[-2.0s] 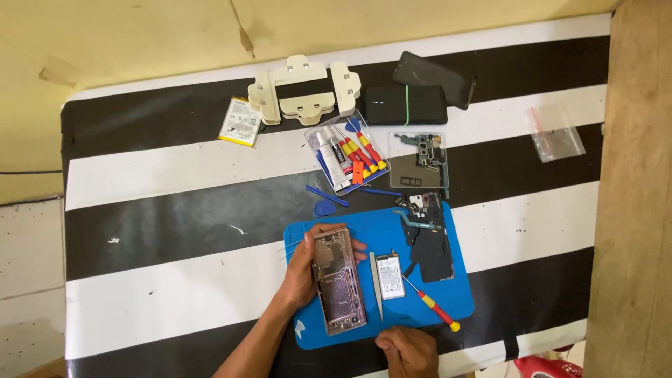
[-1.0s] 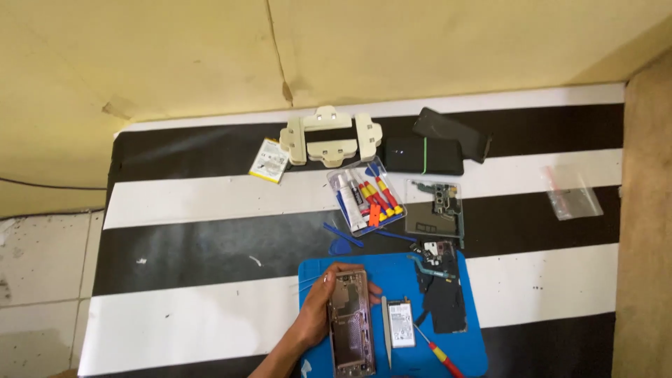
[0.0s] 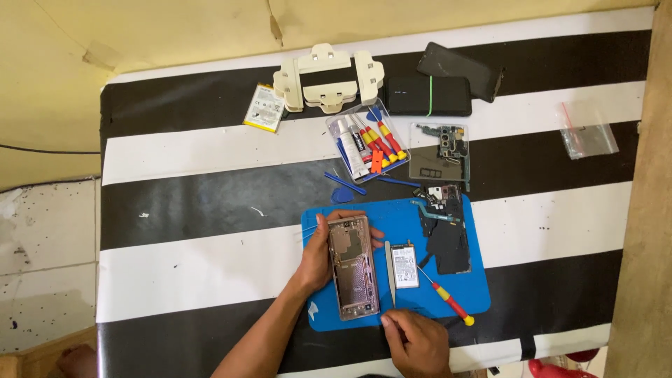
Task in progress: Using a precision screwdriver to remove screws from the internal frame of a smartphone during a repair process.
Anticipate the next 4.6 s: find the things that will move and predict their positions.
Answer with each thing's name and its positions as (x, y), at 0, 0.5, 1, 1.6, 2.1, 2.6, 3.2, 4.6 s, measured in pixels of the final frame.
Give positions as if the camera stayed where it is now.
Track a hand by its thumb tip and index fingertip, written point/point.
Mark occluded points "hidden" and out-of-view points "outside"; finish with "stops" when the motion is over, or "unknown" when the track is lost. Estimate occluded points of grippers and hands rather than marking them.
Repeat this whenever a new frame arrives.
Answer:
rose-gold smartphone frame: (354, 267) (352, 267) (353, 267) (353, 268) (346, 271) (366, 271) (387, 191) (375, 191)
left hand: (320, 215)/(364, 216) (320, 215)/(364, 216) (320, 216)/(364, 216) (321, 216)/(364, 216) (320, 222)/(347, 213) (339, 220)/(363, 198) (353, 238)/(361, 210) (335, 226)/(346, 197)
right hand: (383, 320)/(384, 317) (387, 318)/(384, 317) (383, 319)/(385, 315) (379, 321)/(384, 315) (459, 302)/(453, 292) (402, 287)/(392, 264) (397, 228)/(397, 199) (384, 225)/(387, 195)

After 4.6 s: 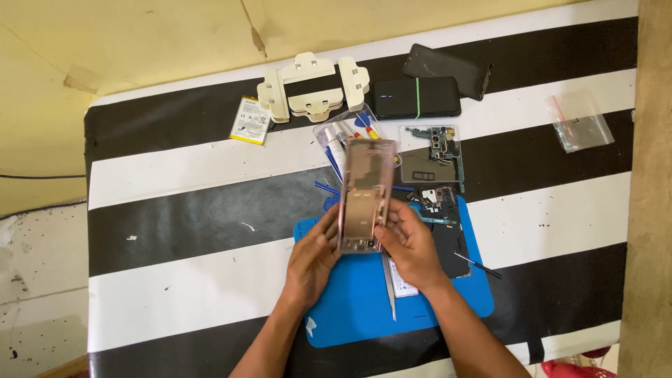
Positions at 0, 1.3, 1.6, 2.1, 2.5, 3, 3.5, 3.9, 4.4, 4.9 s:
rose-gold smartphone frame: (366, 196) (313, 222) (315, 224) (314, 225) (311, 226) (309, 227) (310, 228) (312, 227) (319, 228) (321, 229)
metal tweezers: (390, 287) (381, 269) (386, 273) (377, 288) (368, 295) (373, 295) stops
left hand: (326, 235)/(337, 204) (326, 239)/(334, 210) (326, 235)/(341, 216) (321, 241)/(336, 207) (320, 244)/(331, 208) (315, 244)/(330, 208) (315, 243)/(329, 209) (320, 243)/(333, 209) (331, 244)/(341, 212) (335, 246)/(344, 214)
right hand: (377, 230)/(379, 200) (374, 287)/(362, 256) (366, 280)/(365, 269) (355, 288)/(355, 280) (349, 292)/(352, 288) (351, 289)/(356, 291) (352, 290)/(357, 292) (355, 284)/(357, 285) (354, 285)/(357, 290) (355, 285)/(362, 296)

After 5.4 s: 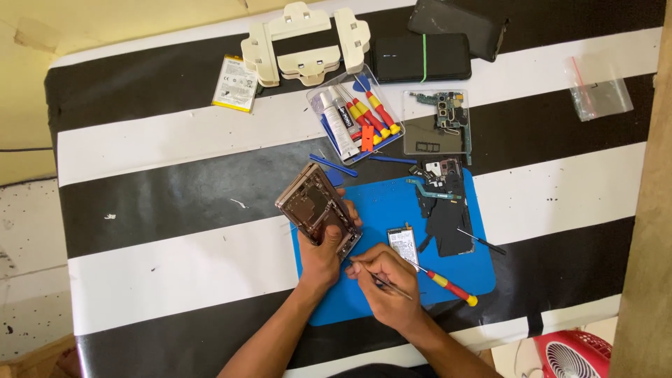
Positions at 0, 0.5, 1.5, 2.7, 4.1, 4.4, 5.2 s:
rose-gold smartphone frame: (318, 209) (319, 210) (335, 223) (324, 227) (335, 233) (332, 231) (330, 230)
metal tweezers: (380, 279) (379, 283) (384, 277) (399, 256) (381, 261) stops
left hand: (334, 228)/(343, 192) (337, 231)/(343, 192) (352, 249)/(354, 201) (354, 249)/(346, 214) (350, 255)/(357, 224) stops
right hand: (356, 267)/(365, 279) (356, 267)/(364, 279) (353, 262)/(358, 275) (378, 263)/(369, 261) (365, 261)/(361, 267) (364, 263)/(359, 272) (361, 265)/(356, 274)

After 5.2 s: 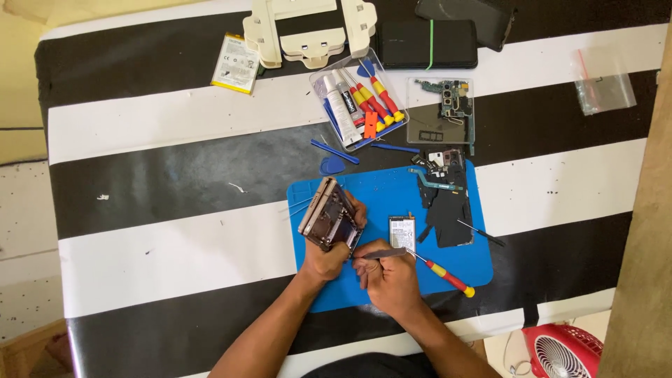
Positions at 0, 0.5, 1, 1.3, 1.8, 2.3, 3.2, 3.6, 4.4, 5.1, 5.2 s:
rose-gold smartphone frame: (330, 216) (327, 215) (329, 217) (326, 217) (316, 208) stops
metal tweezers: (378, 254) (379, 253) (377, 256) (376, 260) (395, 257) (391, 256) (387, 263) (384, 264) (379, 271) (384, 265) (384, 266)
left hand: (347, 243)/(353, 209) (346, 243)/(351, 208) (348, 242)/(352, 208) (346, 243)/(349, 208) (334, 230)/(339, 193) stops
right hand: (360, 252)/(354, 262) (364, 251)/(356, 260) (358, 254)/(353, 264) (357, 257)/(352, 266) (380, 256)/(365, 240) (368, 256)/(363, 249) (360, 263)/(358, 257) (356, 264)/(354, 261) (352, 273)/(347, 266) (359, 265)/(355, 260) (359, 266)/(356, 259)

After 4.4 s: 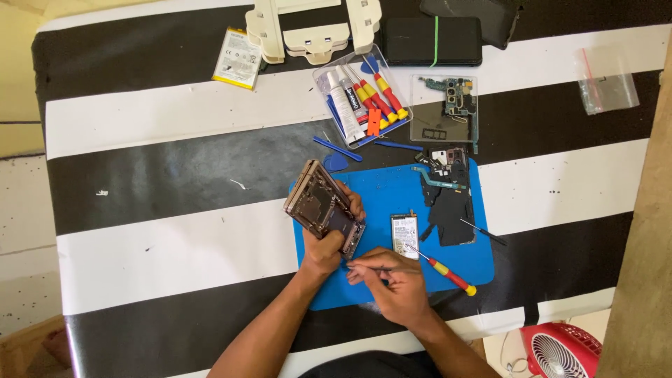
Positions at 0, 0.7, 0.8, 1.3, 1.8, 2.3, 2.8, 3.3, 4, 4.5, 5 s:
rose-gold smartphone frame: (323, 207) (322, 207) (323, 207) (323, 208) (318, 207) (309, 205) (311, 206) (304, 205) (318, 208) stops
metal tweezers: (384, 269) (389, 264) (389, 264) (390, 267) (398, 258) (375, 269) (356, 275) (388, 273) (392, 281) (387, 282) (385, 285)
left hand: (342, 233)/(346, 193) (342, 231)/(345, 193) (342, 230)/(345, 192) (342, 229)/(346, 193) (337, 233)/(343, 192) (324, 230)/(336, 187) (326, 230)/(336, 188) (313, 227)/(327, 187) (325, 225)/(340, 191) (324, 226)/(339, 189) (323, 226)/(334, 189)
right hand: (356, 271)/(351, 264) (363, 263)/(359, 258) (363, 264)/(360, 257) (363, 265)/(359, 255) (376, 261)/(369, 261) (363, 287)/(380, 289) (396, 282)/(400, 272) (384, 289)/(385, 289) (379, 281)/(381, 278) (371, 280)/(373, 280) (371, 287)/(377, 285)

